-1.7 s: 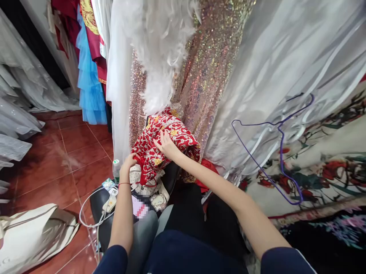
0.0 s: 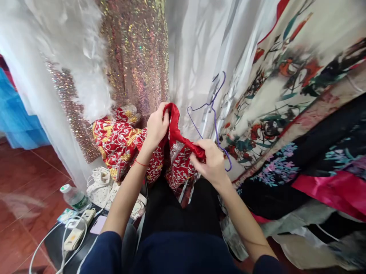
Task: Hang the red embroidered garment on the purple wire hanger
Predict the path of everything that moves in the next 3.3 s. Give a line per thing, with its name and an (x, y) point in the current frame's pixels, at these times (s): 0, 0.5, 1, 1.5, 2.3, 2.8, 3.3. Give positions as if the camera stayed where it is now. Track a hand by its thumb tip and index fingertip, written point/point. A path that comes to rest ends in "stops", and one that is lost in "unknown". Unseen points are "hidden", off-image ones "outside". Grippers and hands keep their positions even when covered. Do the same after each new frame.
red embroidered skirt: (177, 161) (191, 166) (203, 167) (209, 167) (211, 152) (203, 155) (204, 158)
purple wire hanger: (210, 118) (210, 118) (210, 118) (212, 115) (208, 111) (205, 109) (209, 110)
left hand: (166, 111)/(171, 108) (190, 131)/(190, 129) (195, 141)/(196, 141) (197, 148)/(196, 146) (194, 146)/(191, 145) (189, 143)/(188, 142) (176, 149)/(175, 149)
right hand: (194, 153)/(191, 143) (203, 162)/(204, 165) (240, 162)/(235, 165) (266, 161)/(257, 163) (259, 119)/(256, 120) (220, 123)/(220, 128) (222, 125)/(222, 129)

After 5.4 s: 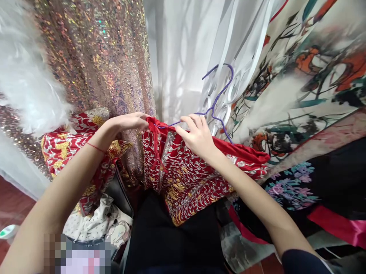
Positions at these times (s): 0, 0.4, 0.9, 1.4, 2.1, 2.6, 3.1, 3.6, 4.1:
red embroidered skirt: (192, 175) (188, 169) (181, 165) (182, 163) (181, 164) (182, 165) (188, 160) stops
left hand: (142, 116)/(145, 113) (162, 126)/(158, 125) (163, 133)/(167, 127) (163, 135)/(165, 131) (163, 135)/(165, 133) (166, 126)/(169, 125) stops
right hand: (183, 131)/(176, 134) (182, 123)/(176, 127) (173, 121)/(174, 124) (173, 123)/(174, 126) (173, 124)/(174, 127) (173, 123)/(173, 125) (166, 160)/(164, 162) (160, 160)/(160, 162) (158, 157)/(159, 161)

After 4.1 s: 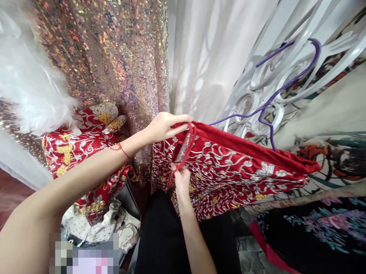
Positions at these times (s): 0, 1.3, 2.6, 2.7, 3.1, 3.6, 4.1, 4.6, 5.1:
red embroidered skirt: (216, 170) (218, 174) (220, 177) (221, 176) (219, 180) (219, 181) (219, 184) (218, 190) (221, 192)
purple wire hanger: (260, 116) (262, 117) (272, 121) stops
left hand: (188, 126)/(190, 126) (187, 124)/(189, 125) (171, 174)/(170, 174) (173, 168)/(175, 170) (173, 177)/(179, 173) (175, 179)/(179, 175) (171, 112)/(166, 115) (175, 124)/(173, 132) (176, 130)/(176, 128)
right hand: (173, 162)/(173, 165) (173, 164)/(172, 163) (177, 167)/(177, 168) (177, 167)/(176, 168) (178, 164)/(177, 166) (181, 160)/(181, 161) (314, 176)/(315, 178) (305, 148)/(295, 158) (299, 154)/(303, 148)

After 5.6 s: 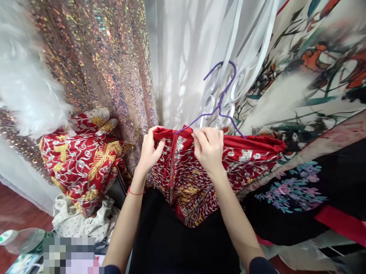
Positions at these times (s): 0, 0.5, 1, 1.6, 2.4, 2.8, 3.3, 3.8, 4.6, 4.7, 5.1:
red embroidered skirt: (196, 177) (205, 174) (212, 173) (205, 173) (206, 172) (207, 173) (207, 171) (207, 167) (210, 169) (210, 170) (207, 170)
left hand: (163, 139)/(163, 129) (166, 136)/(163, 137) (165, 141)/(163, 136) (174, 145)/(163, 136) (171, 145)/(162, 133) (170, 162)/(168, 163) (173, 162)/(174, 166) (174, 167)/(178, 162) (169, 177)/(170, 174) (165, 174)/(166, 173) (167, 177)/(169, 174)
right hand: (195, 135)/(191, 135) (175, 151)/(182, 143) (189, 151)/(190, 138) (174, 156)/(176, 155) (175, 159)/(175, 161) (173, 159)/(173, 164) (180, 143)/(177, 153) (177, 147)/(168, 149) (175, 153)/(178, 159) (177, 154)/(178, 159) (181, 158)/(177, 159)

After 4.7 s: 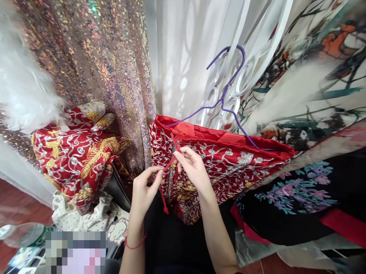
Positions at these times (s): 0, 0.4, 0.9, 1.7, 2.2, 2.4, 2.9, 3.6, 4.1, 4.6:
red embroidered skirt: (210, 169) (207, 169) (206, 168) (207, 167) (207, 167) (207, 166) (210, 167) (199, 170) (195, 173) (195, 173)
left hand: (163, 173)/(164, 171) (164, 176)/(166, 172) (161, 167)/(161, 166) (163, 157)/(159, 152) (166, 161)/(168, 160) (169, 168)/(166, 168) (160, 164)/(155, 164) (152, 142)/(153, 151) (172, 137)/(174, 140) (167, 129)/(169, 131)
right hand: (175, 152)/(176, 157) (179, 156)/(175, 157) (175, 159)/(167, 161) (172, 161)/(166, 158) (171, 160)/(166, 161) (166, 166)/(165, 166) (180, 156)/(180, 154) (193, 146)/(187, 151) (175, 138)/(173, 143) (183, 128)/(179, 132)

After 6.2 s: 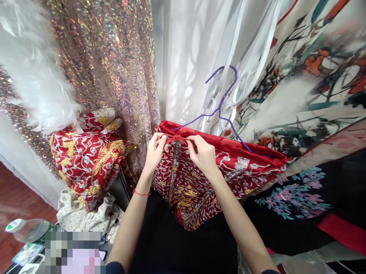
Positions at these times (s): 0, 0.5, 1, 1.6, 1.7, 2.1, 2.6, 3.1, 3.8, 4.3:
left hand: (168, 136)/(166, 140) (159, 133)/(161, 132) (177, 138)/(184, 134) (181, 138)/(184, 135) (182, 138)/(185, 135) (178, 137)/(182, 134) (173, 140)/(175, 137) (164, 134)/(162, 145) (156, 129)/(155, 133) (150, 172)/(149, 164)
right hand: (189, 141)/(185, 141) (205, 139)/(200, 138) (196, 147)/(192, 141) (187, 140)/(187, 134) (188, 140)/(188, 135) (191, 150)/(191, 155) (186, 147)/(183, 146) (187, 149)/(188, 155) (202, 152)/(201, 154) (193, 158)/(190, 147)

